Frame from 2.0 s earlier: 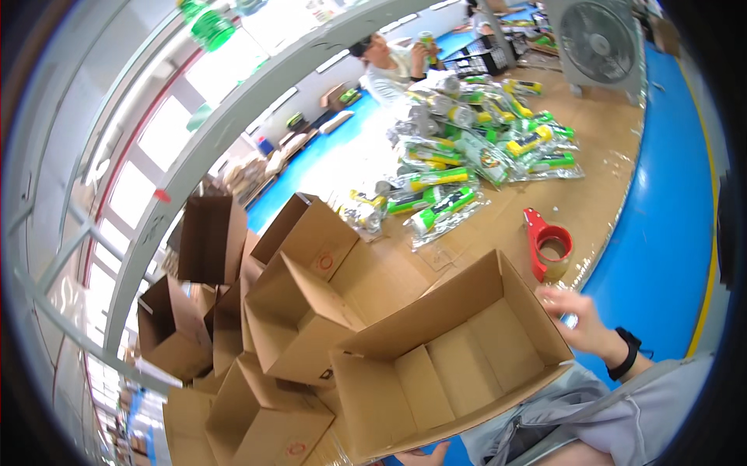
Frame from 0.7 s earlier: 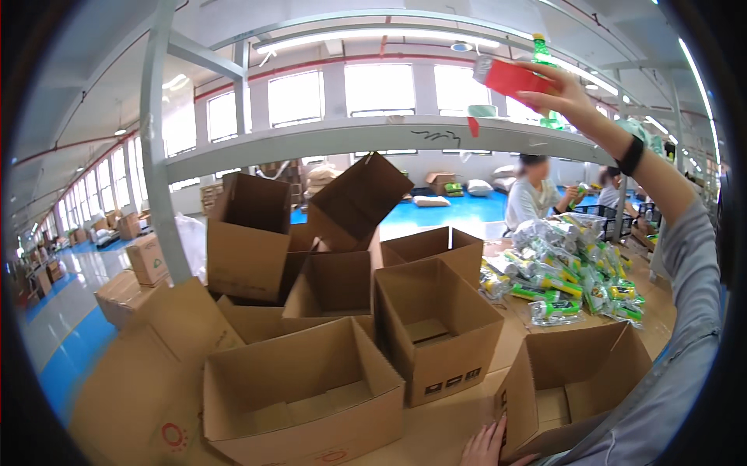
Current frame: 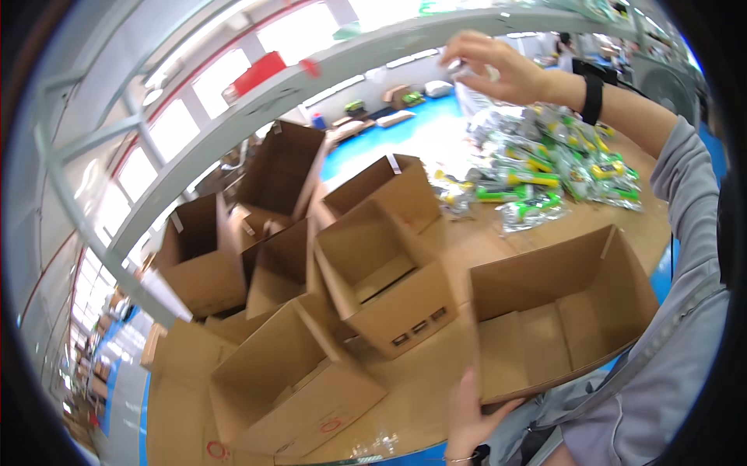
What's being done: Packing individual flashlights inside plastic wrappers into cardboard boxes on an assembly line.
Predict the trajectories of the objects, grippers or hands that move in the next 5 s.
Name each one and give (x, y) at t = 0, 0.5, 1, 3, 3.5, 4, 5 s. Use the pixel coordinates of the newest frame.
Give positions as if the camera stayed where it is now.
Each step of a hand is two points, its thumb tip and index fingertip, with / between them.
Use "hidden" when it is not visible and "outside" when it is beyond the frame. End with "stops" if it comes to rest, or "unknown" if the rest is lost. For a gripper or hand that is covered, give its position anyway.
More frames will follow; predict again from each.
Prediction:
open cardboard box: (558, 317) (502, 375) (549, 320) (590, 262) (587, 266) (585, 264) (588, 269)
wrapped green flashlight: (531, 212) (531, 212) (527, 217) (559, 325) (535, 275) stops
wrapped yellow flashlight: (528, 178) (528, 178) (528, 178) (528, 178) (528, 178) (529, 178) (514, 219)
left hand: (518, 400)/(478, 366) (493, 388)/(472, 383) (495, 349)/(460, 346) (612, 325)/(597, 313) (606, 315)/(584, 301) (611, 319)/(588, 300) (614, 319)/(594, 294)
right hand: (467, 81)/(451, 66) (567, 225)/(554, 204) (541, 240)/(540, 206) (586, 331)/(587, 320) (549, 197)/(557, 217) (544, 194)/(520, 165) (520, 221)/(566, 235)

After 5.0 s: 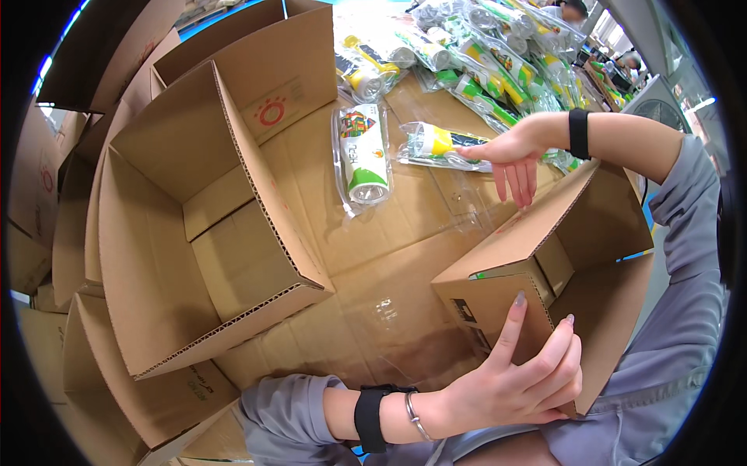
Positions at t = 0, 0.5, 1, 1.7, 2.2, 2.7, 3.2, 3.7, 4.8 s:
open cardboard box: (549, 285) (539, 284) (548, 283) (555, 279) (543, 265) (544, 263) (550, 263) stops
wrapped yellow flashlight: (449, 146) (434, 129) (445, 157) (675, 177) (554, 276) (531, 300) (515, 298) (497, 290) (525, 294)
wrapped green flashlight: (363, 154) (363, 154) (363, 154) (363, 154) (363, 154) (363, 154) (363, 154) (357, 143) (667, 113)
left hand: (569, 396)/(561, 357) (568, 397)/(564, 353) (567, 401)/(564, 354) (548, 388)/(544, 382) (548, 383)/(548, 374) (547, 380)/(551, 368) (551, 349)/(571, 345) (373, 196)/(353, 157) (550, 285)/(558, 202)
right hand: (459, 153)/(511, 196) (436, 108)/(472, 129) (444, 158)/(433, 148) (686, 153)/(672, 148) (556, 244)/(568, 238) (545, 320)/(561, 305) (512, 331)/(527, 303) (509, 324)/(526, 298) (658, 111)/(646, 68)

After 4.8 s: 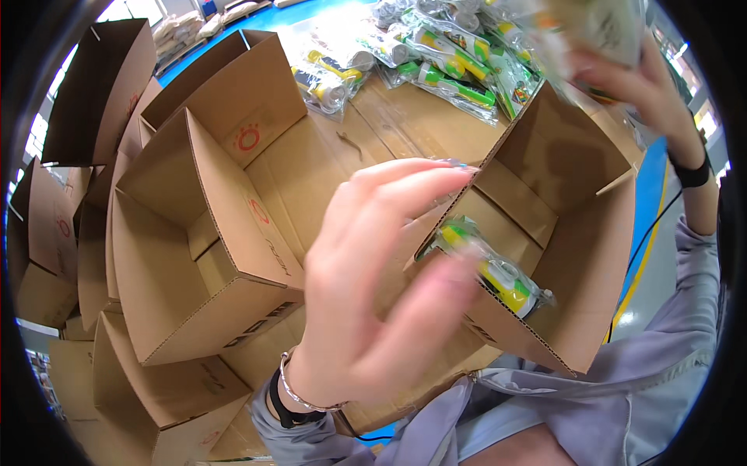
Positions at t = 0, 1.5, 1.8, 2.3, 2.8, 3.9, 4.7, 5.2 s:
wrapped green flashlight: (595, 29) (492, 244) (505, 234) stops
wrapped yellow flashlight: hidden hidden hidden (461, 34) (361, 43) (276, 259) (266, 199) (277, 206)
left hand: (418, 266)/(444, 174) (449, 300)/(453, 236) (451, 298)/(441, 234) (451, 292)/(448, 236) (385, 211)/(289, 131) (402, 263)/(274, 176) (209, 293)/(226, 184) (271, 282)/(237, 196)
right hand: (587, 33)/outside (516, 274)/(519, 253) (484, 158)/(499, 172) (455, 35)/(459, 33) outside (394, 248)/(348, 175) (427, 149)/(358, 147) (474, 249)/(372, 163)

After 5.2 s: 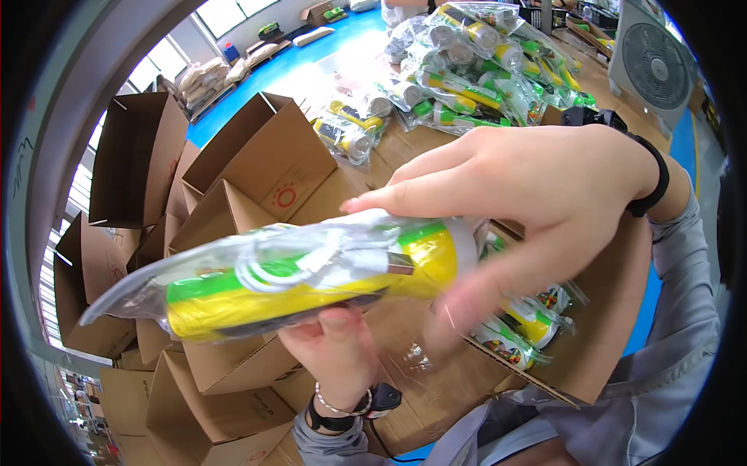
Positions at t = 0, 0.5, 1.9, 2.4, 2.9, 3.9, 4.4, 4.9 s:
open cardboard box: (549, 268) (549, 268) (547, 256) (549, 250) (545, 248) (548, 253) stops
wrapped yellow flashlight: (315, 280) (485, 60) (537, 247) (525, 247) (534, 251) stops
wrapped green flashlight: hidden hidden hidden hidden hidden (476, 103) (460, 117) (446, 35)
left hand: (314, 329)/(288, 262) (459, 309)/(432, 228) (440, 332)/(470, 284) (440, 335)/(466, 285) (434, 322)/(460, 274) (442, 320)/(463, 273) stops
right hand: (457, 307)/(384, 240) (603, 78)/(534, 46) (569, 275)/(571, 251) (561, 281)/(555, 251) (406, 67)/(413, 92) (454, 79)/(466, 91) (426, 113)/(441, 112) (424, 29)/(436, 25)

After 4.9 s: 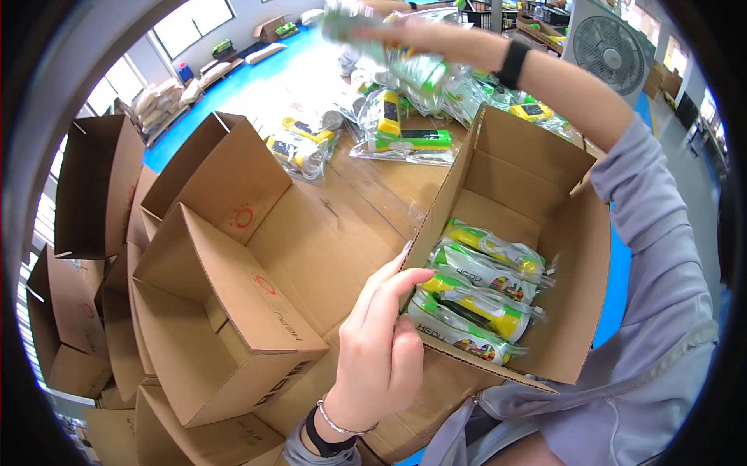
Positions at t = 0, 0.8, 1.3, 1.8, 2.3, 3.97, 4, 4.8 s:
open cardboard box: (508, 250) (474, 256) (472, 256) (464, 270) (445, 277) (462, 295) (467, 295) (472, 293)
wrapped green flashlight: (385, 47) (500, 210) (495, 219) (494, 226) stops
wrapped yellow flashlight: (389, 114) (389, 114) (389, 114) (389, 114) (385, 123) (366, 232) (368, 231) (384, 226)
left hand: (401, 328)/(420, 276) (396, 334)/(410, 282) (407, 332)/(418, 278) (403, 328)/(417, 276) (424, 329)/(422, 277) (445, 309)/(427, 262) (447, 307)/(428, 261) (464, 295)/(436, 252)
right hand: (364, 42)/(377, 38) (491, 225)/(508, 192) (523, 249)/(502, 215) (363, 106)/(371, 128) (388, 115)/(359, 106) (410, 242)/(380, 216) (415, 241)/(381, 212) (425, 236)/(382, 206)

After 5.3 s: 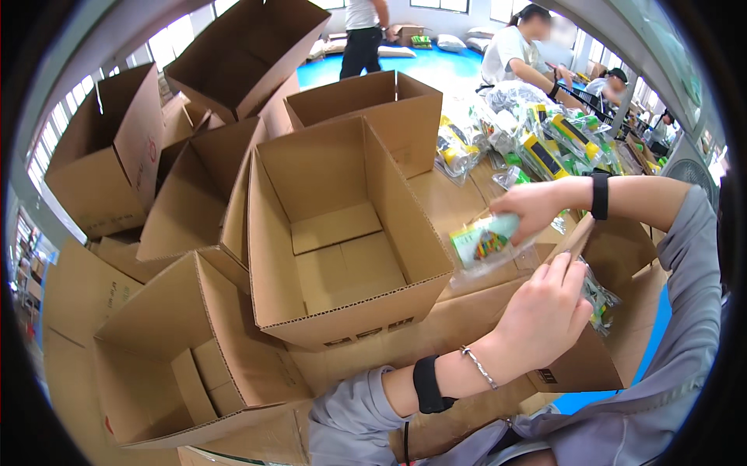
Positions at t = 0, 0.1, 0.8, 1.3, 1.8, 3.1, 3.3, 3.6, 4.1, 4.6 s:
open cardboard box: (578, 303) (591, 307) (636, 266) (636, 266) (622, 278) (609, 279) (596, 278) (606, 284) (617, 269) (609, 277)
wrapped yellow flashlight: (490, 239) (494, 198) (605, 351) (666, 232) (596, 246) (590, 261) (590, 265) (594, 269) (641, 244) (641, 244)
left hand: (577, 300)/(576, 270) (575, 297)/(580, 265) (587, 360)/(605, 328) (577, 239)/(544, 166) (552, 300)/(575, 255) (563, 298)/(577, 250) (564, 301)/(573, 252) (569, 301)/(584, 252) (544, 299)/(569, 247) (482, 273)/(511, 242)
right hand: (517, 247)/(504, 221) (520, 216)/(513, 189) (636, 318)/(600, 316) (652, 263)/(652, 229) (593, 267)/(600, 245) (605, 299)/(610, 279) (603, 296)/(621, 289) (606, 299)/(620, 292) (663, 216)/(659, 198) (646, 291)/(620, 279)

